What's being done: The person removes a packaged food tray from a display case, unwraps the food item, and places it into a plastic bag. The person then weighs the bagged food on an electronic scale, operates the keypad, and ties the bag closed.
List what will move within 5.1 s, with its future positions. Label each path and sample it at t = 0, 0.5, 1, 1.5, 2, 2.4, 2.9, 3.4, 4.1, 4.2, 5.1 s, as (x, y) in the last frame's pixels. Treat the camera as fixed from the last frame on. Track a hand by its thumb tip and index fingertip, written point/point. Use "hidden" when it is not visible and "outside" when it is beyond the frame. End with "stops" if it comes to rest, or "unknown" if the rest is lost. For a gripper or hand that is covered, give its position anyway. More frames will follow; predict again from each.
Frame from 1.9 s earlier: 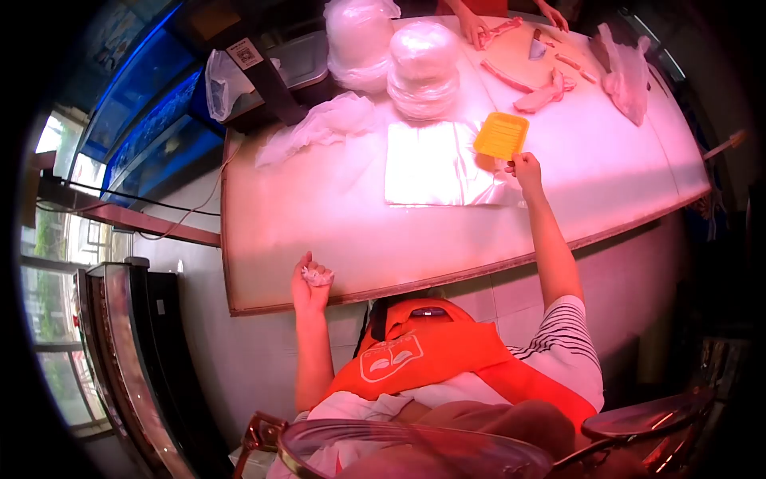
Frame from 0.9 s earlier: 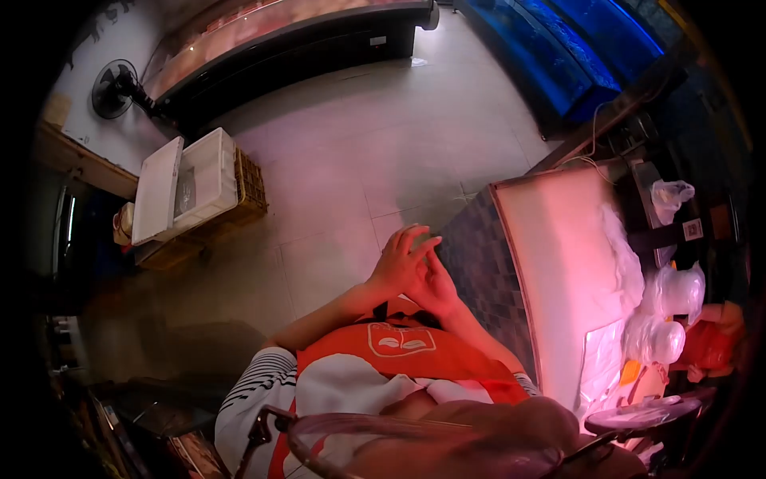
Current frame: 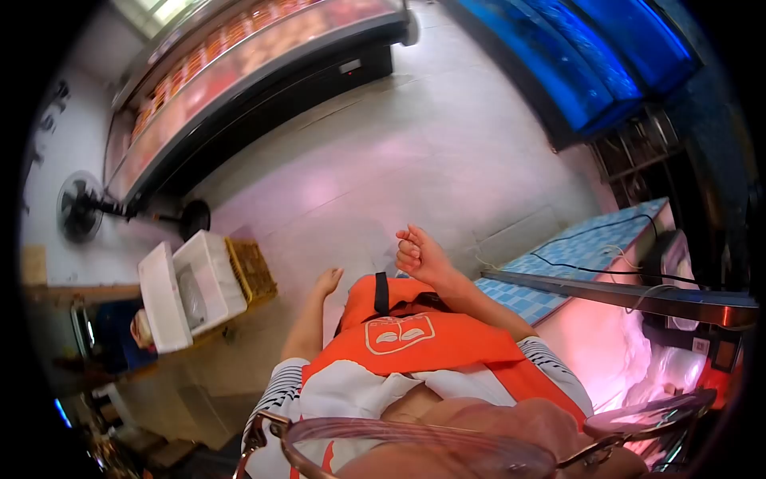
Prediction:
crumpled plastic wrap: hidden hidden hidden (647, 155) (672, 163) hidden hidden hidden hidden hidden (674, 268)
left hand: (342, 269)/(336, 271) (373, 165)/(367, 172) (517, 88)/(512, 90) (651, 145)/(653, 149) (674, 145)/(674, 148) (685, 181)/(688, 190) (699, 239)/(701, 248) (690, 274)/(691, 278) (691, 280)/(690, 289) (685, 282)/(685, 290) (674, 268)/(673, 270)
right hand: (412, 228)/(403, 241) (524, 127)/(511, 134) (589, 162)/(588, 159) (649, 159)/(648, 156) (673, 160)/(671, 165) (682, 186)/(681, 183) (685, 221)/(681, 222) (680, 226)/(674, 232) (681, 231)/(676, 231) (678, 231)/(674, 229) (668, 233)/(666, 231)

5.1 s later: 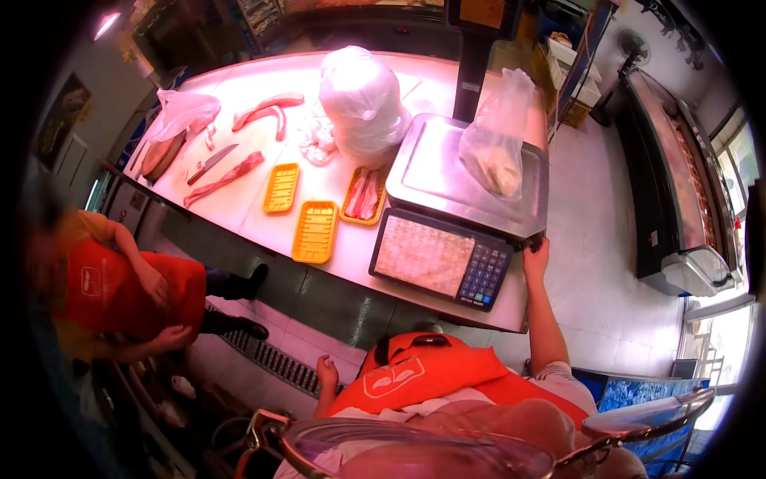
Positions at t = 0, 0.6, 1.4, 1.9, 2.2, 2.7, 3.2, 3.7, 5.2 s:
crumpled plastic wrap: (328, 362) (327, 365) (325, 384) (330, 380) (334, 381) (338, 383) (337, 359) hidden hidden
clear plastic bag with food: (496, 144) (496, 144) (496, 144) (496, 144) (496, 144) (545, 135) (453, 311) (287, 340) hidden
left hand: (329, 361)/(328, 357) (330, 363)/(329, 359) (329, 382)/(327, 379) (334, 376)/(332, 373) (335, 378)/(334, 375) (339, 381)/(338, 378) (339, 359)/(339, 357) (281, 408)/(283, 409) (134, 328)/(138, 326)
right hand: (524, 246)/(533, 237) (580, 234)/(598, 233) (505, 176)/(513, 177) (518, 171)/(523, 171) (505, 124)/(525, 123) (580, 117)/(567, 106) (453, 331)/(441, 311) (294, 342)/(292, 336) (298, 332)/(303, 329)

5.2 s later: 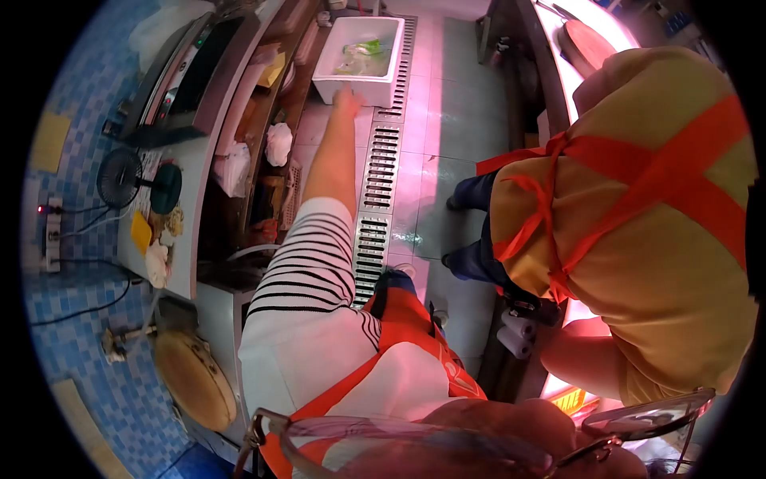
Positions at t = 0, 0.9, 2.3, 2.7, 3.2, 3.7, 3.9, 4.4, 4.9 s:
clear plastic bag with food: hidden (434, 450) outside outside outside outside outside outside outside
left hand: (346, 88)/(353, 92) (448, 386)/(457, 375) outside outside outside outside/(612, 475) outside/(605, 478) outside outside
right hand: (468, 385)/(469, 384) (430, 454)/(435, 453) outside outside outside outside outside outside outside

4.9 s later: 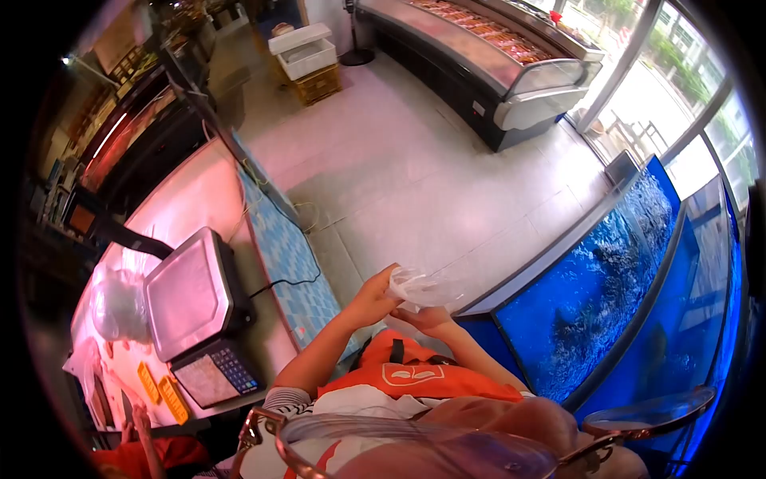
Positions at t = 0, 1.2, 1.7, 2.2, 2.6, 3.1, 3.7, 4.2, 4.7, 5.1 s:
clear plastic bag with food: (421, 289) (345, 76) (315, 64) (259, 63) (235, 64) (234, 57) (187, 90) (158, 143) (137, 187) (141, 190)
small white price label: hidden (363, 70) (326, 58) hidden hidden hidden hidden hidden hidden hidden
left hand: (406, 294)/(411, 278) (339, 75)/(336, 73) (311, 51)/(312, 60) (245, 52)/(252, 57) (235, 49)/(234, 60) (235, 39)/(219, 49) (183, 74)/(180, 79) (144, 131)/(143, 135) (128, 175)/(128, 185) (129, 181)/(132, 190)
right hand: (392, 314)/(395, 287) (348, 46)/(342, 47) (338, 31)/(334, 40) (273, 46)/(268, 59) (243, 43)/(239, 55) (225, 52)/(220, 61) (185, 96)/(185, 103) (154, 141)/(157, 145) (138, 174)/(140, 176) (131, 174)/(126, 191)

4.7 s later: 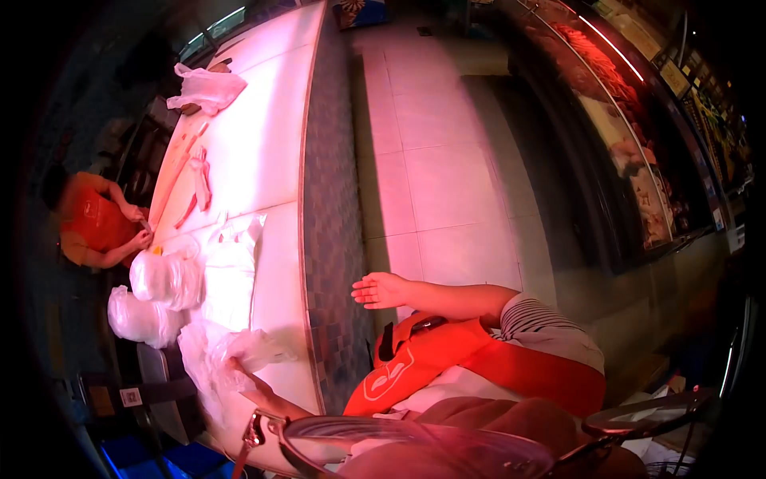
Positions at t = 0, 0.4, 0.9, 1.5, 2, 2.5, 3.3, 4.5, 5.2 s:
clear plastic bag with food: (245, 357) (277, 334) (253, 358) (264, 361) (257, 360) (260, 360) (265, 366) (265, 336) (256, 315)
left hand: (235, 365)/(230, 353) (257, 338)/(263, 325) (222, 387)/(223, 366) (254, 362)/(255, 366) (252, 361)/(221, 346) (258, 363)/(235, 356) (253, 365)/(258, 357) (265, 345)/(255, 343) (223, 317)/(229, 316)
right hand: (362, 282)/(353, 290) (294, 321)/(278, 292) (259, 343)/(267, 336) (244, 346)/(249, 350) (253, 361)/(237, 354) (250, 360)/(250, 356) (257, 364)/(241, 362) (365, 338)/(362, 336) (433, 332)/(439, 327)

